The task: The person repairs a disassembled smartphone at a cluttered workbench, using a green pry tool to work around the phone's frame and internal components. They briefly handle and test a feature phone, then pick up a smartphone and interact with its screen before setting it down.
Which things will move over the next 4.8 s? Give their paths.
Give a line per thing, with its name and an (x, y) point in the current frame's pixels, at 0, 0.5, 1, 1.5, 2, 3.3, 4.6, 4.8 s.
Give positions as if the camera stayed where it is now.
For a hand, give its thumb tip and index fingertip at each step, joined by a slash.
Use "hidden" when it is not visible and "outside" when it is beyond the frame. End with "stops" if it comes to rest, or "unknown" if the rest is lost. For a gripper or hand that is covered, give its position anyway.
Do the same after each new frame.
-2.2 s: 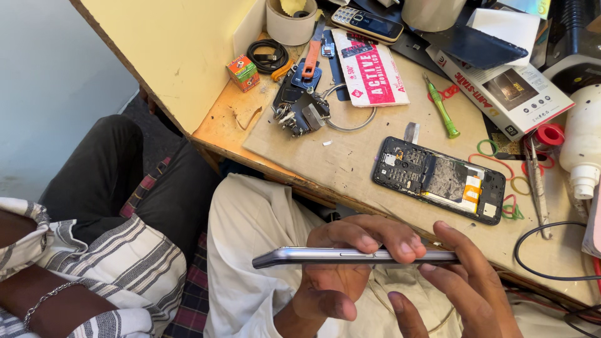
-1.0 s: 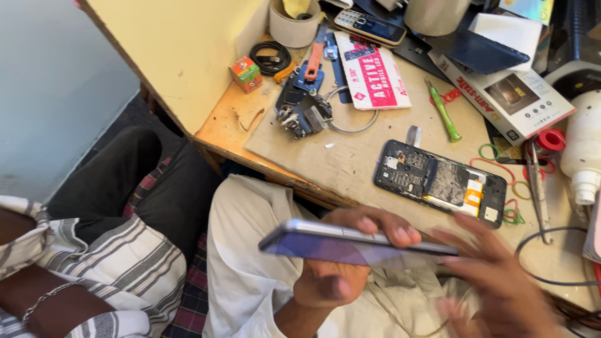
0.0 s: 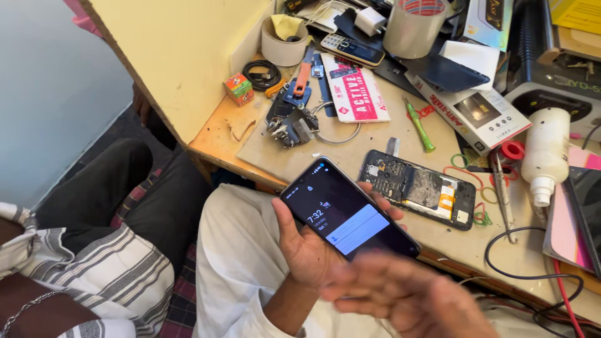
silver-blue smartphone with lit screen: (347, 214) (342, 219) (373, 206) (368, 224) (380, 216) (412, 221) (207, 102) (208, 88)
left hand: (270, 200)/(365, 186) (268, 192)/(358, 186) (369, 200)/(368, 173) (351, 220)/(375, 167) (384, 233)/(375, 170) (394, 259)/(364, 173) (191, 88)/(187, 22) (184, 87)/(180, 43)
right hand: (468, 267)/(372, 251) (381, 280)/(402, 239) (477, 265)/(457, 235) (414, 246)/(406, 218) (405, 275)/(401, 236) (473, 264)/(413, 225) (474, 224)/(480, 213) (502, 208)/(507, 187)

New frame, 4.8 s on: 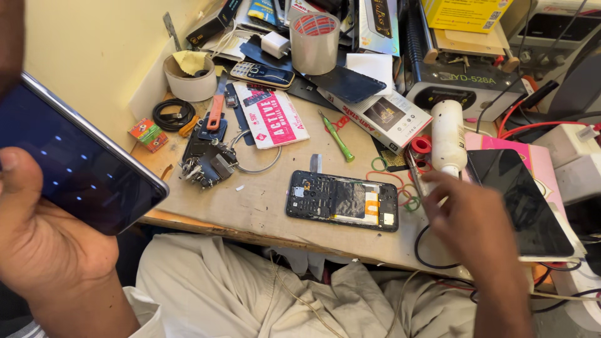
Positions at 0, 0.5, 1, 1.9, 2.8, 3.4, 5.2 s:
silver-blue smartphone with lit screen: (75, 155) (172, 242) (244, 264) (199, 252) (328, 328) (334, 330) hidden
left hand: (34, 164)/(29, 114) (151, 258)/(155, 217) (225, 284)/(235, 241) (213, 273)/(234, 233) (292, 318)/(308, 287) (325, 336)/(342, 307) unknown
right hand: (425, 199)/(425, 178) (397, 111)/(394, 79) (309, 43)/(300, 33) outside outside outside (308, 158)/(295, 137)

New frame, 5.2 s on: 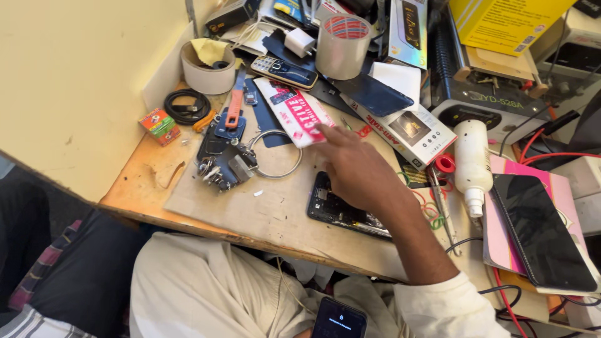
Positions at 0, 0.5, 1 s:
white ANTI-STATIC box: (404, 127) (369, 124) (362, 127)
right hand: (328, 167)/(316, 144) (365, 163)/(395, 136) (399, 190)/(418, 165)

